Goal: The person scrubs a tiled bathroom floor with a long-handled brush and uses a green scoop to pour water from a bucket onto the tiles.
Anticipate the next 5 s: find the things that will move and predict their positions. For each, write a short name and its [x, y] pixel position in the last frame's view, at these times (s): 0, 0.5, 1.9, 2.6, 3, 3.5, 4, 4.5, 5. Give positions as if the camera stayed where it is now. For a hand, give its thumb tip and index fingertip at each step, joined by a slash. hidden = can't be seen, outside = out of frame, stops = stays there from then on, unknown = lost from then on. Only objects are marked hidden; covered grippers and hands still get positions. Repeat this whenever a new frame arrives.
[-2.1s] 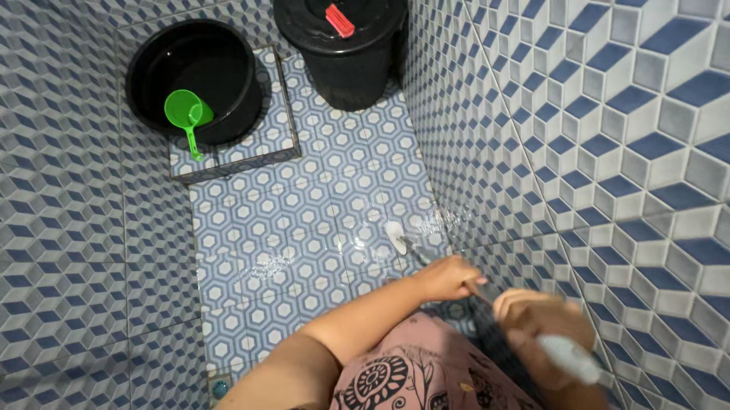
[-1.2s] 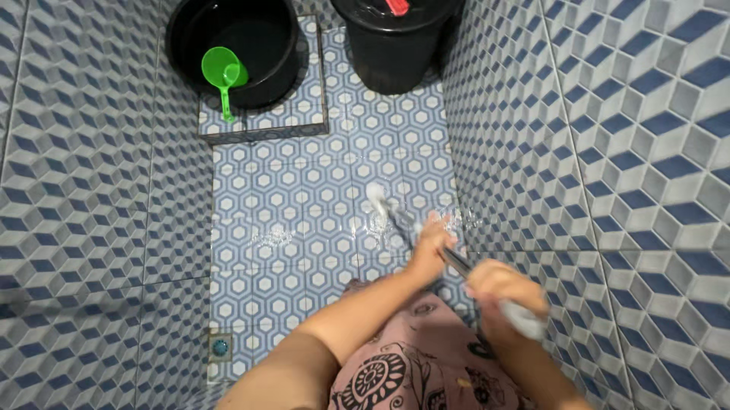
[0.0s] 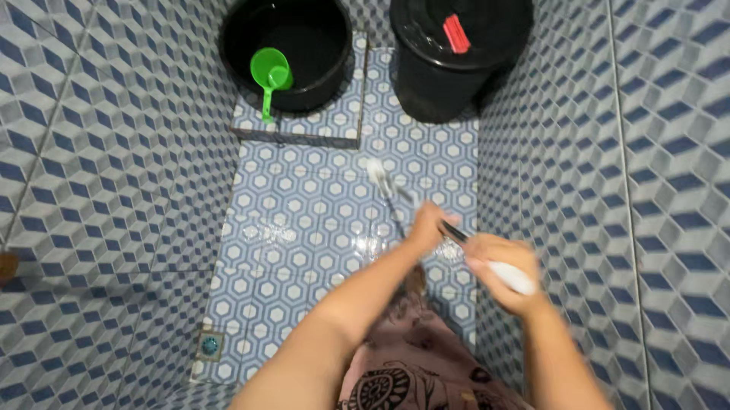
long-handled scrub brush: [447, 230] [450, 176] [504, 187] [511, 187] [541, 212] [513, 183] [563, 204] [562, 206] [557, 193]
left hand: [453, 225]/[450, 224] [451, 182]/[446, 183] [497, 197]/[496, 195] [496, 197]/[500, 194] [515, 229]/[526, 224] [502, 199]/[507, 196] [539, 219]/[548, 209] [535, 223]/[535, 216] [540, 206]/[538, 205]
right hand: [475, 263]/[478, 268] [478, 190]/[480, 189] [549, 196]/[548, 200] [558, 192]/[553, 194] [602, 204]/[603, 220] [565, 192]/[561, 197] [626, 212]/[622, 227] [607, 215]/[601, 216] [596, 200]/[592, 207]

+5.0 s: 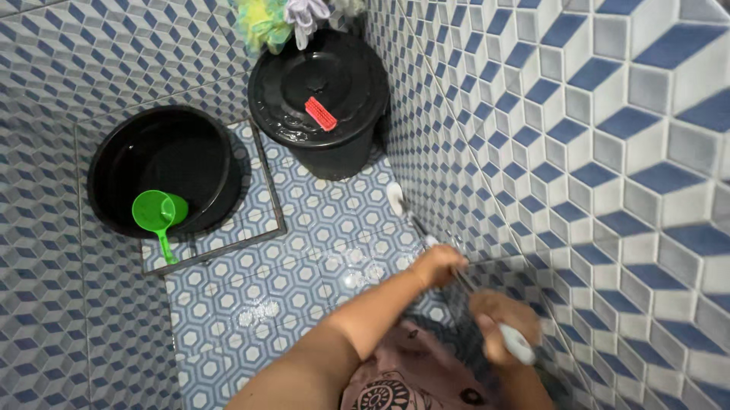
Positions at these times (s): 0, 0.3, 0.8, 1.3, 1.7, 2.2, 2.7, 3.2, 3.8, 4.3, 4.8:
long-handled scrub brush: [459, 273] [457, 217] [349, 200] [379, 190] [285, 177] [246, 158] [274, 186] [253, 157] [264, 167] [302, 239] [282, 222]
left hand: [457, 268]/[455, 267] [463, 219]/[453, 222] [367, 197]/[364, 200] [388, 191]/[384, 192] [321, 186]/[317, 185] [278, 167]/[277, 179] [309, 187]/[302, 190] [302, 175]/[295, 174] [306, 172]/[299, 176] [334, 233]/[329, 235] [308, 199]/[301, 216]
right hand: [480, 312]/[482, 318] [490, 233]/[499, 242] [370, 221]/[376, 221] [393, 190]/[396, 192] [281, 194]/[284, 195] [231, 193]/[232, 192] [257, 191]/[261, 193] [253, 180]/[247, 176] [248, 186]/[251, 187] [278, 245]/[291, 248] [279, 249]/[288, 248]

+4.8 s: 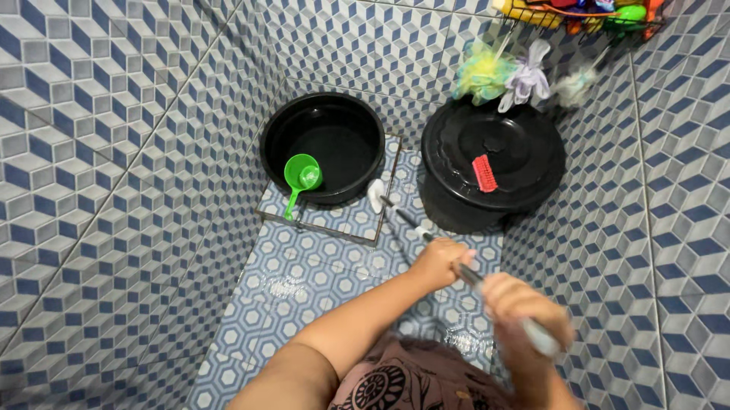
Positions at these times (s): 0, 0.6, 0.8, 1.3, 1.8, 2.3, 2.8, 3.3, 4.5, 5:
long-handled scrub brush: [463, 271] [443, 212] [453, 224] [472, 166] [499, 182] [474, 175] [388, 195] [363, 213] [419, 215] [357, 224]
left hand: [472, 255]/[455, 265] [454, 216]/[444, 216] [464, 222]/[454, 225] [478, 170]/[464, 171] [491, 182]/[480, 195] [462, 181]/[461, 181] [384, 202]/[385, 198] [364, 213]/[366, 210] [412, 224]/[418, 210] [359, 220]/[359, 214]
right hand: [505, 315]/[503, 316] [452, 225]/[453, 226] [472, 249]/[470, 246] [500, 178]/[497, 176] [613, 151]/[621, 163] [563, 149]/[566, 160] [438, 193]/[435, 192] [401, 222]/[408, 226] [466, 217]/[467, 228] [398, 237]/[398, 236]

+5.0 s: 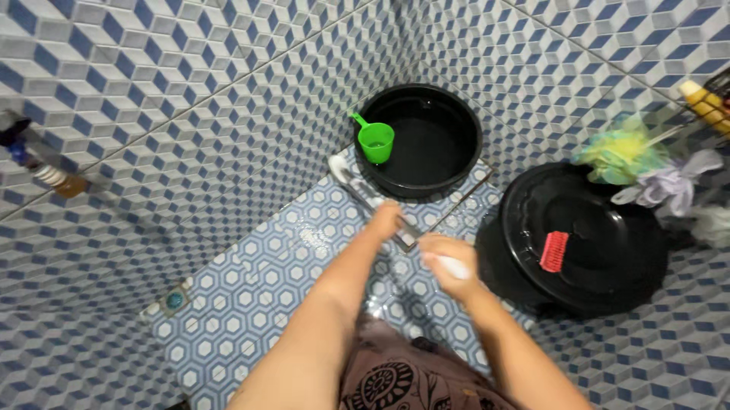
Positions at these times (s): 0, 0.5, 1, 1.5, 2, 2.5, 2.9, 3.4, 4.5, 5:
long-handled scrub brush: [401, 223] [529, 286] [483, 313] [415, 268] [348, 309] [359, 297] [273, 341] [341, 286] [344, 239] [297, 265]
left hand: [405, 222]/[409, 216] [515, 279]/[517, 274] [470, 300]/[471, 296] [415, 265]/[412, 260] [357, 299]/[358, 295] [383, 283]/[382, 281] [298, 322]/[300, 321] [363, 272]/[360, 272] [367, 235]/[363, 234] [313, 267]/[309, 263]
right hand: [430, 257]/[430, 256] [622, 328]/[618, 346] [555, 346]/[559, 358] [450, 295]/[449, 297] [380, 322]/[388, 328] [354, 350]/[365, 360] [288, 379]/[293, 382] [316, 340]/[328, 347] [326, 273]/[333, 279] [301, 279]/[308, 283]

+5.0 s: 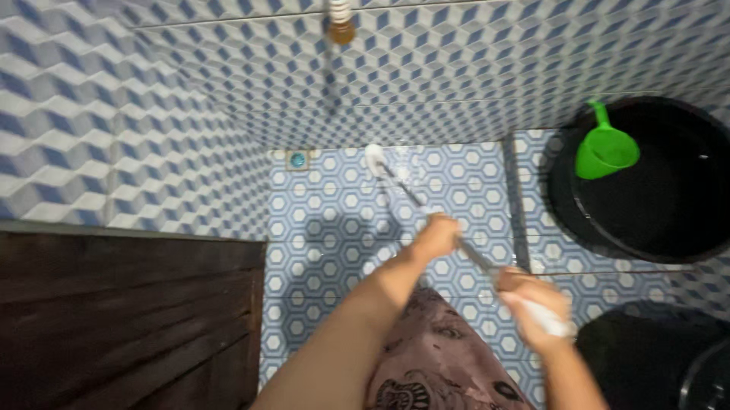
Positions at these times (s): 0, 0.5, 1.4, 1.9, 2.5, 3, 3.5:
long-handled scrub brush: [465, 247] [468, 307] [381, 367] outside outside outside outside
left hand: [458, 245]/[457, 240] [472, 284]/[472, 283] [391, 336]/[394, 331] outside [355, 381]/[361, 379] outside [333, 402]/[338, 401]
right hand: [501, 295]/[503, 302] [492, 397]/outside outside outside outside outside outside

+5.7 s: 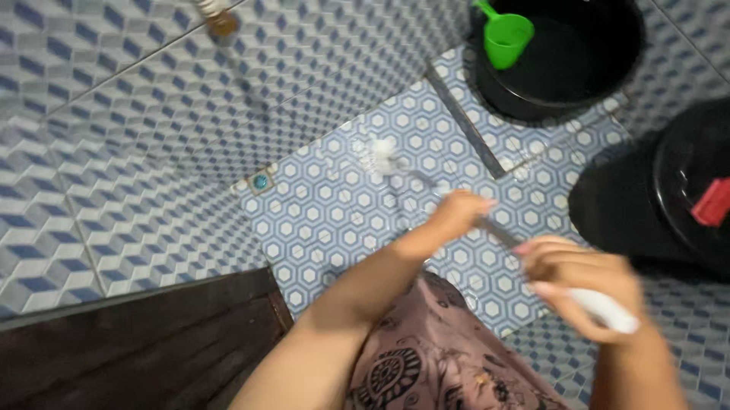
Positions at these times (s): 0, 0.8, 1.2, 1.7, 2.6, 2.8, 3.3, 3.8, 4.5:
long-handled scrub brush: [488, 225] [362, 189] [461, 132] [356, 173] [234, 214] [203, 231] [220, 237] [313, 191] [402, 214]
dark brown wooden door: [137, 353] [137, 353] [137, 353] [137, 353] [137, 353] [137, 353] outside outside outside
left hand: [479, 222]/[489, 208] [375, 192]/[372, 189] [475, 133]/[470, 136] [363, 176]/[362, 172] [227, 210]/[214, 205] [41, 313]/outside outside [199, 286]/[169, 370] [425, 224]/[402, 247]
right hand: [540, 285]/[549, 297] [374, 206]/[378, 208] [453, 145]/[465, 147] [383, 176]/[383, 178] [198, 242]/[195, 235] [156, 263]/[157, 254] [167, 278]/[168, 269] [296, 222]/[297, 209] [402, 225]/[391, 212]

